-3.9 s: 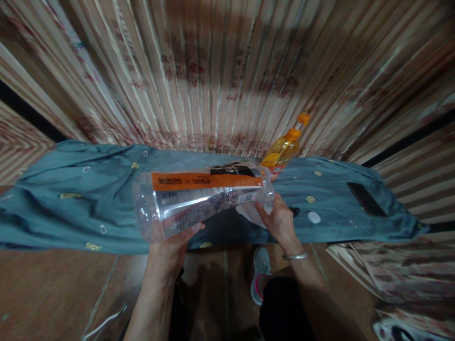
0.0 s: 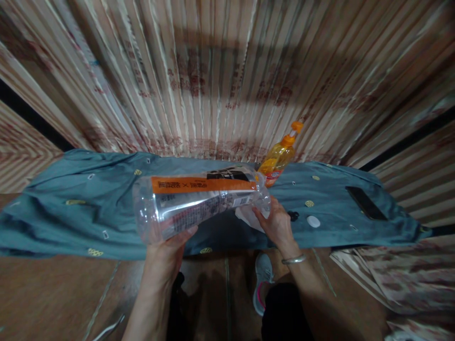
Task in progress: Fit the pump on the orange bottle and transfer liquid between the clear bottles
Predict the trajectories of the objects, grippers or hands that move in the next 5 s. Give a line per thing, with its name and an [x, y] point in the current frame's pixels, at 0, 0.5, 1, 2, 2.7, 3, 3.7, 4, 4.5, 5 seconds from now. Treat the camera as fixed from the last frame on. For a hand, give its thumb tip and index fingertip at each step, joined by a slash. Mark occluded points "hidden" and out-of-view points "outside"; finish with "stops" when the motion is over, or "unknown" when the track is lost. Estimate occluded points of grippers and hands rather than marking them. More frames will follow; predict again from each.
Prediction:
left hand: [198, 223]/[183, 206] [199, 224]/[185, 204] [200, 224]/[184, 206] [200, 224]/[187, 205] [200, 225]/[185, 203] [200, 226]/[184, 204] [201, 227]/[190, 207] [201, 226]/[191, 205] [201, 226]/[192, 206] [201, 226]/[193, 209]

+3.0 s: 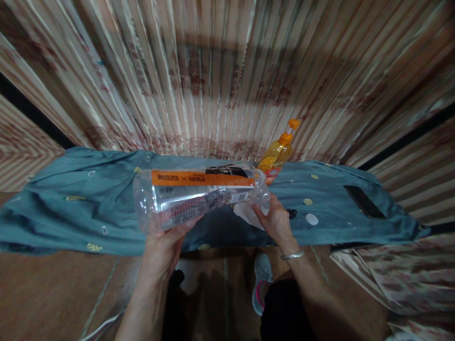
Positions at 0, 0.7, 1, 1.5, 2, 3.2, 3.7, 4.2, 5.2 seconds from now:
left hand: [198, 217]/[182, 197] [199, 218]/[188, 200] [199, 217]/[189, 198] [199, 217]/[190, 199] [199, 217]/[192, 202] stops

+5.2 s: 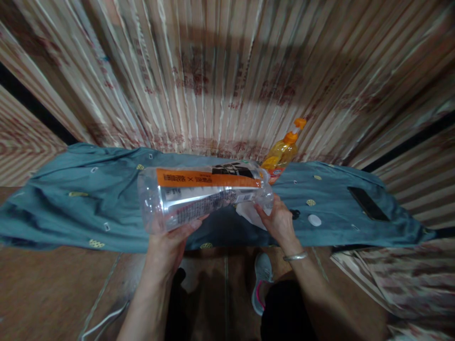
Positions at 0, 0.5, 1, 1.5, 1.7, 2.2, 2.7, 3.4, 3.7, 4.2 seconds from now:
left hand: [205, 218]/[193, 201] [204, 217]/[189, 199] [208, 211]/[201, 202] [210, 207]/[199, 192] [209, 206]/[200, 193] [211, 206]/[199, 195] [210, 206]/[199, 191] [211, 207]/[199, 196] stops

